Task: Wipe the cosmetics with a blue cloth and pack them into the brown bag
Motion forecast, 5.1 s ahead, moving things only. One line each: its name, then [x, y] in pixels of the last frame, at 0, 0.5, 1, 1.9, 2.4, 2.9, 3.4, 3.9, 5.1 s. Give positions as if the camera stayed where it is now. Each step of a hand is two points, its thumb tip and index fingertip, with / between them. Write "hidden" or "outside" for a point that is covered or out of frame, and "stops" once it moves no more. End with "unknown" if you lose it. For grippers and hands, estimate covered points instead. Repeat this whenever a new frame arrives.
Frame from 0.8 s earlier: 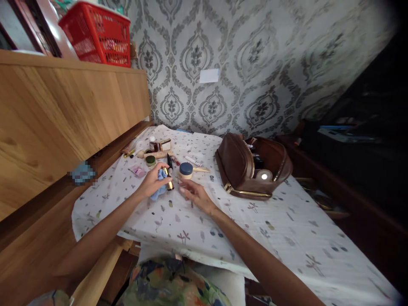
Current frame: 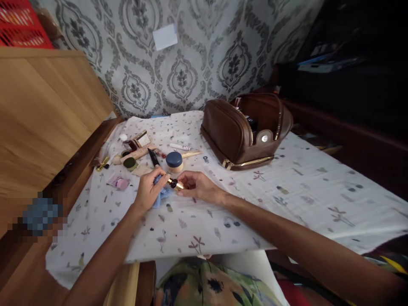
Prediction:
blue cloth: [161, 192] [165, 192] [166, 191] [180, 197] [179, 195] [174, 206] [178, 201] [199, 182] [219, 117]
small dark bottle with gold cap: [175, 183] [176, 180] [176, 180] [182, 170] [188, 176] [192, 180] [191, 174] [222, 168] [258, 94]
left hand: [168, 174]/[164, 182] [167, 172]/[168, 173] [169, 171]/[169, 172] [182, 176]/[183, 169] [186, 182]/[187, 177] [188, 177]/[190, 184] [190, 180]/[190, 178] [217, 166]/[216, 157] [249, 83]/[243, 90]
right hand: [176, 195]/[178, 183] [177, 190]/[178, 183] [179, 188]/[181, 187] [183, 184]/[180, 181] [186, 173]/[186, 174] [190, 177]/[189, 177] [188, 175]/[187, 175] [216, 162]/[210, 151] [254, 114]/[249, 120]

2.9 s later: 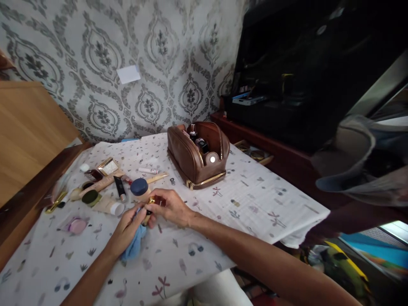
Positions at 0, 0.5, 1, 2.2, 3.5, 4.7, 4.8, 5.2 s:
blue cloth: [133, 244] [138, 237] [155, 212] [163, 150] [188, 148] [186, 142] stops
small dark bottle with gold cap: [149, 211] [149, 204] [171, 197] [183, 137] [208, 137] [206, 132] stops
left hand: [147, 206]/[154, 212] [150, 209]/[153, 206] [171, 192]/[171, 183] [181, 124]/[180, 127] [207, 140]/[208, 140] unknown
right hand: [143, 209]/[147, 208] [145, 206]/[147, 205] [168, 189]/[165, 178] [198, 142]/[197, 146] [212, 142]/[212, 146] stops

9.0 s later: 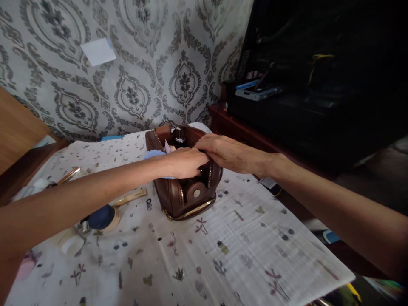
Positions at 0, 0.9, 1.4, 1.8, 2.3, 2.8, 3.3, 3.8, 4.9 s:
blue cloth: [154, 155] [145, 160] [116, 239] [116, 264] [88, 282] outside outside [15, 293] [55, 257]
left hand: [198, 171]/[199, 168] [182, 134]/[189, 141] [144, 199]/[148, 205] [146, 223]/[150, 226] [114, 238]/[124, 237] [55, 258]/[68, 252] outside/[5, 262] [12, 261]/[31, 251] [68, 245]/[75, 239]
right hand: [205, 153]/[195, 160] [201, 152]/[193, 159] [197, 157]/[194, 162] [182, 170]/[181, 167] [191, 164]/[182, 172] [187, 161]/[184, 159] [116, 250]/[107, 252] [93, 263]/[89, 269] [105, 259]/[102, 258]

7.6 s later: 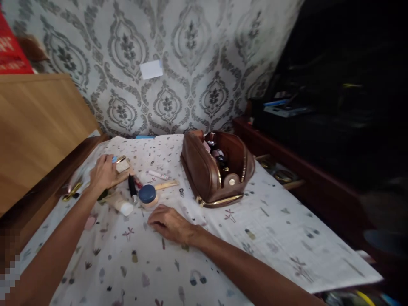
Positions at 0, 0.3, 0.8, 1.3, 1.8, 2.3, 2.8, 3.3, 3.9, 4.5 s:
blue cloth: [115, 160] [120, 162] [115, 163] [110, 196] [156, 230] [150, 207] [148, 215] [142, 220] [149, 217] [147, 225]
square gold compact with black round label: [122, 165] [124, 164] [121, 165] [126, 188] [160, 210] [161, 216] [160, 221] [160, 219] [164, 216] [165, 230]
left hand: [116, 163]/[115, 158] [121, 163]/[120, 162] [118, 165]/[117, 160] [114, 196]/[117, 182] [148, 231]/[161, 214] [152, 200]/[154, 195] [153, 214]/[157, 207] [147, 214]/[149, 201] [152, 220]/[153, 202] [154, 217]/[157, 208]
right hand: [151, 225]/[147, 228] [152, 224]/[148, 227] [152, 224]/[147, 225] [150, 221]/[146, 219] [167, 205]/[166, 208] [163, 220]/[164, 209] [165, 225]/[163, 213] [168, 222]/[171, 208] [169, 216]/[166, 212] [165, 228]/[163, 216]

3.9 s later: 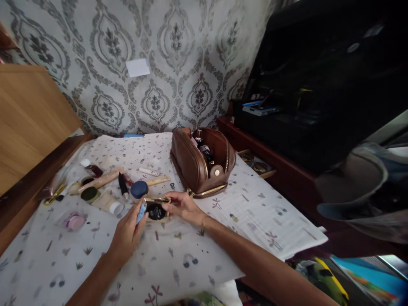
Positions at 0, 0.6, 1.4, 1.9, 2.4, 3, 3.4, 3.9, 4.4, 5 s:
blue cloth: [142, 212] [140, 219] [138, 218] [141, 216] [140, 213] [150, 219] [155, 211] [154, 227] [153, 217] [156, 223]
square gold compact with black round label: [156, 209] [159, 222] [160, 209] [158, 208] [157, 202] [162, 204] [165, 197] [169, 203] [167, 206] [169, 214]
left hand: [145, 214]/[145, 197] [147, 210]/[150, 203] [149, 216]/[147, 202] [154, 222]/[143, 193] [147, 215]/[142, 194] [155, 219]/[157, 200] [162, 209]/[161, 192] [164, 206]/[160, 186] [162, 212]/[155, 191] [162, 223]/[159, 200]
right hand: [162, 207]/[159, 204] [159, 218]/[156, 209] [164, 198]/[166, 200] [164, 202]/[159, 191] [164, 202]/[165, 192] [165, 204]/[161, 193] [163, 202]/[164, 185] [187, 188]/[183, 188] [213, 160]/[207, 162] [218, 158]/[215, 164]

